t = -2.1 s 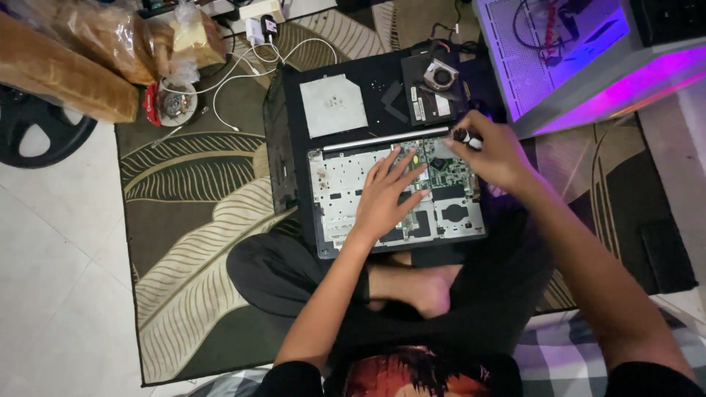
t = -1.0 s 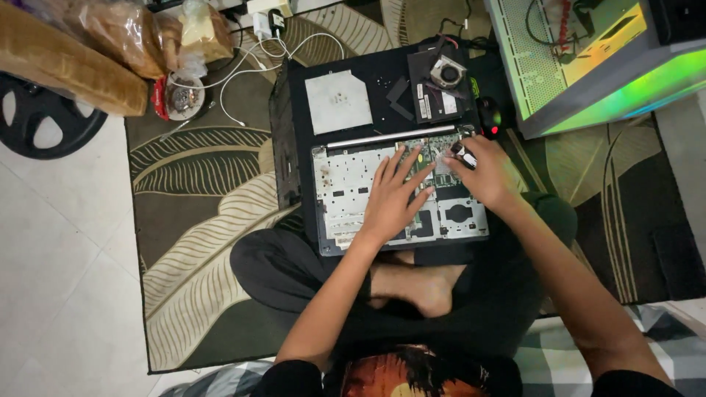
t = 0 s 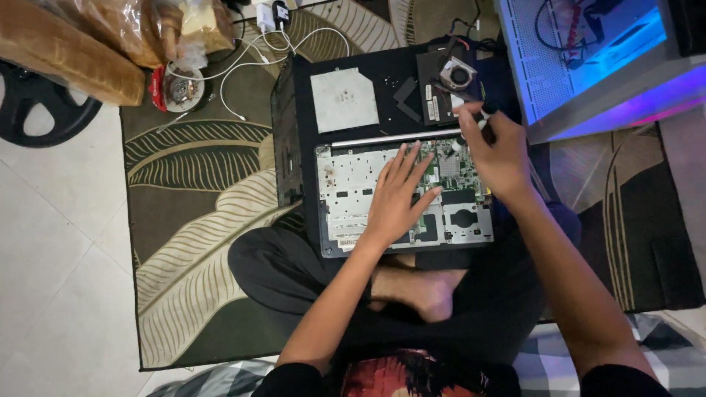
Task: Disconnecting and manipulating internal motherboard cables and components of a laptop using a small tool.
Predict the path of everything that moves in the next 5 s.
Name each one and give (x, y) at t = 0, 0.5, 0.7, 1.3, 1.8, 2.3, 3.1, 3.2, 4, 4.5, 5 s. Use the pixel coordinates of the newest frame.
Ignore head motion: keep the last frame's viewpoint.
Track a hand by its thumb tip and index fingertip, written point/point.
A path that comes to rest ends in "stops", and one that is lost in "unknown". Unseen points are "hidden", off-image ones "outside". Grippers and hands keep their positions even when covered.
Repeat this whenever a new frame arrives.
black and silver screwdriver: (481, 124) (426, 85) (424, 86) (423, 88) (428, 90) (457, 181) (458, 188) (458, 189) (460, 186) (525, 171) (523, 153)
left hand: (443, 187)/(434, 154) (440, 187)/(433, 157) (441, 186)/(434, 156) (441, 187)/(433, 156) (441, 184)/(432, 155) (408, 169)/(407, 148) (408, 169)/(409, 163) (409, 171)/(411, 164) (411, 172)/(414, 164) (428, 182)/(433, 167) (453, 197)/(456, 168)
right hand: (467, 111)/(457, 108) (419, 85)/(417, 75) (415, 87)/(415, 79) (416, 90)/(414, 80) (417, 91)/(419, 79) (451, 182)/(450, 168) (449, 189)/(447, 175) (448, 190)/(445, 177) (452, 190)/(449, 176) (524, 166)/(514, 158) (508, 153)/(563, 127)

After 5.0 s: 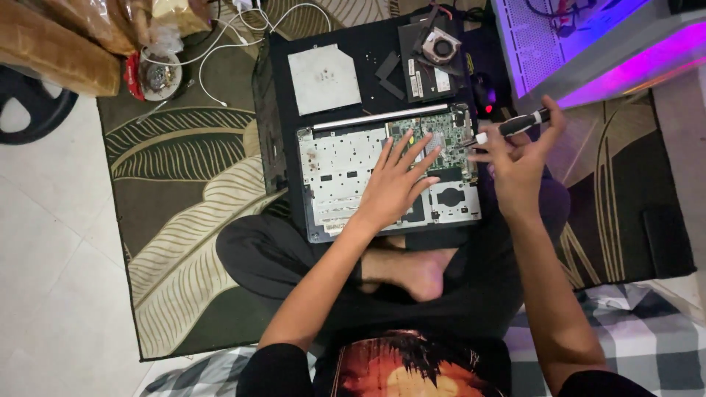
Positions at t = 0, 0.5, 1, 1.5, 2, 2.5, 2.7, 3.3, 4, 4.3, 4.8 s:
black and silver screwdriver: (510, 128) (477, 144) (469, 149) (465, 150) (465, 150) (459, 154) (462, 155) (469, 152) (466, 155) (465, 154) (468, 149)
right hand: (494, 129)/(550, 99) (464, 154)/(498, 120) (460, 157)/(483, 125) (451, 156)/(472, 127) (449, 157)/(471, 129) (451, 165)/(463, 138) (446, 163)/(471, 139) (446, 160)/(477, 130) (448, 161)/(475, 130) (447, 159)/(477, 130) (452, 156)/(471, 131)

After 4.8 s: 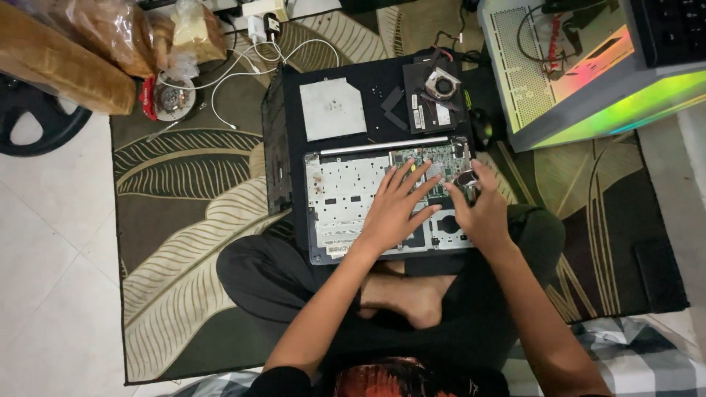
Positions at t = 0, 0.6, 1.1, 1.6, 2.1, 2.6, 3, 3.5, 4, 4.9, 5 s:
black and silver screwdriver: (464, 179) (461, 182) (460, 182) (465, 182) (458, 185) (458, 183) (463, 181) (463, 181) (437, 99) (400, 76) (400, 76)
right hand: (450, 185)/(467, 162) (449, 189)/(467, 166) (449, 189)/(464, 166) (451, 188)/(480, 165) (449, 193)/(464, 171) (451, 194)/(464, 171) (452, 190)/(475, 165) (449, 189)/(473, 164) (430, 104)/(462, 72) (391, 83)/(403, 58) (392, 84)/(405, 60)

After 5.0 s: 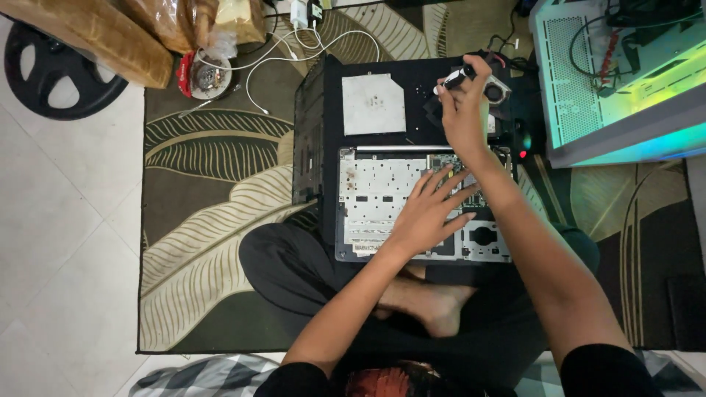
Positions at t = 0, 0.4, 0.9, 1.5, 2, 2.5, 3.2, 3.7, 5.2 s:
black and silver screwdriver: (453, 78) (508, 128) (492, 178) (496, 177) (496, 177) (498, 177) (494, 177) (491, 177) (498, 153)
left hand: (473, 215)/(478, 186) (456, 194)/(454, 174) (454, 195)/(457, 184) (457, 195)/(456, 189) (455, 193)/(455, 190) (455, 193)/(454, 191) (456, 194)/(455, 193) (455, 193)/(452, 193) (477, 219)/(477, 187)
right hand: (443, 86)/(463, 62) (493, 131)/(556, 109) (484, 182)/(533, 153) (493, 180)/(540, 153) (493, 179)/(540, 156) (492, 178)/(547, 151) (486, 182)/(535, 156) (483, 184)/(533, 154) (480, 158)/(527, 129)

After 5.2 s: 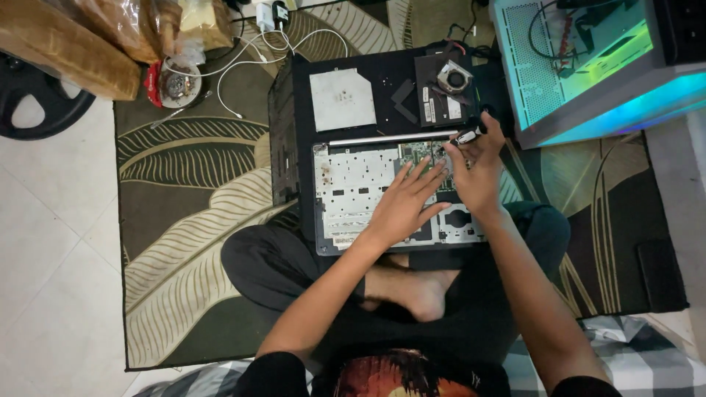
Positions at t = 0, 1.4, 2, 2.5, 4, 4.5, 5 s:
black and silver screwdriver: (466, 137) (450, 136) (446, 137) stops
right hand: (449, 144)/(490, 112) (440, 148)/(457, 110) (446, 147)/(457, 114) (436, 148)/(460, 113) (441, 151)/(455, 116) (439, 149)/(459, 118) (435, 149)/(456, 119)

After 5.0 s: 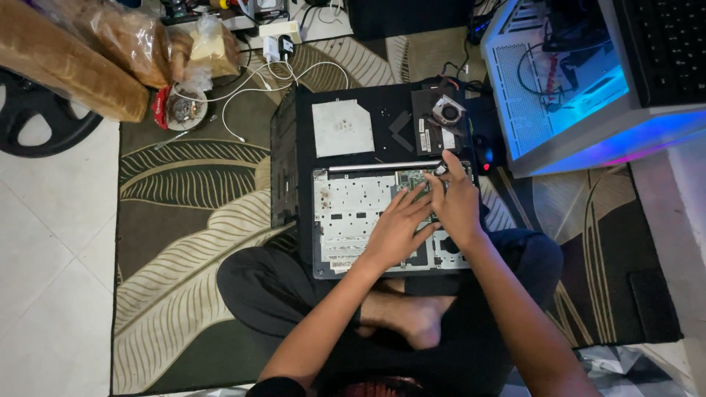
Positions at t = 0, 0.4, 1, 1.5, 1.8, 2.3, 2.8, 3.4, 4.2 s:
black and silver screwdriver: (439, 170) (462, 168) (523, 245) (515, 242) (513, 240) (519, 255) (479, 269) (520, 262) (528, 271)
thin black plastic sheet: (402, 130) (402, 130) (402, 130) (404, 132) (398, 127) (419, 196) (441, 270) (464, 259) (474, 260)
left hand: (443, 223)/(441, 203) (442, 224)/(442, 201) (419, 170)/(421, 162) (402, 132)/(393, 121) (396, 125)/(387, 113) (431, 201)/(428, 189) (441, 263)/(448, 243) (465, 276)/(463, 243) (448, 247)/(446, 248)
right hand: (430, 177)/(450, 150) (446, 174)/(484, 142) (510, 238)/(542, 219) (503, 239)/(525, 220) (504, 238)/(524, 217) (505, 253)/(504, 247) (456, 269)/(455, 246) (494, 256)/(508, 252) (507, 263)/(501, 248)

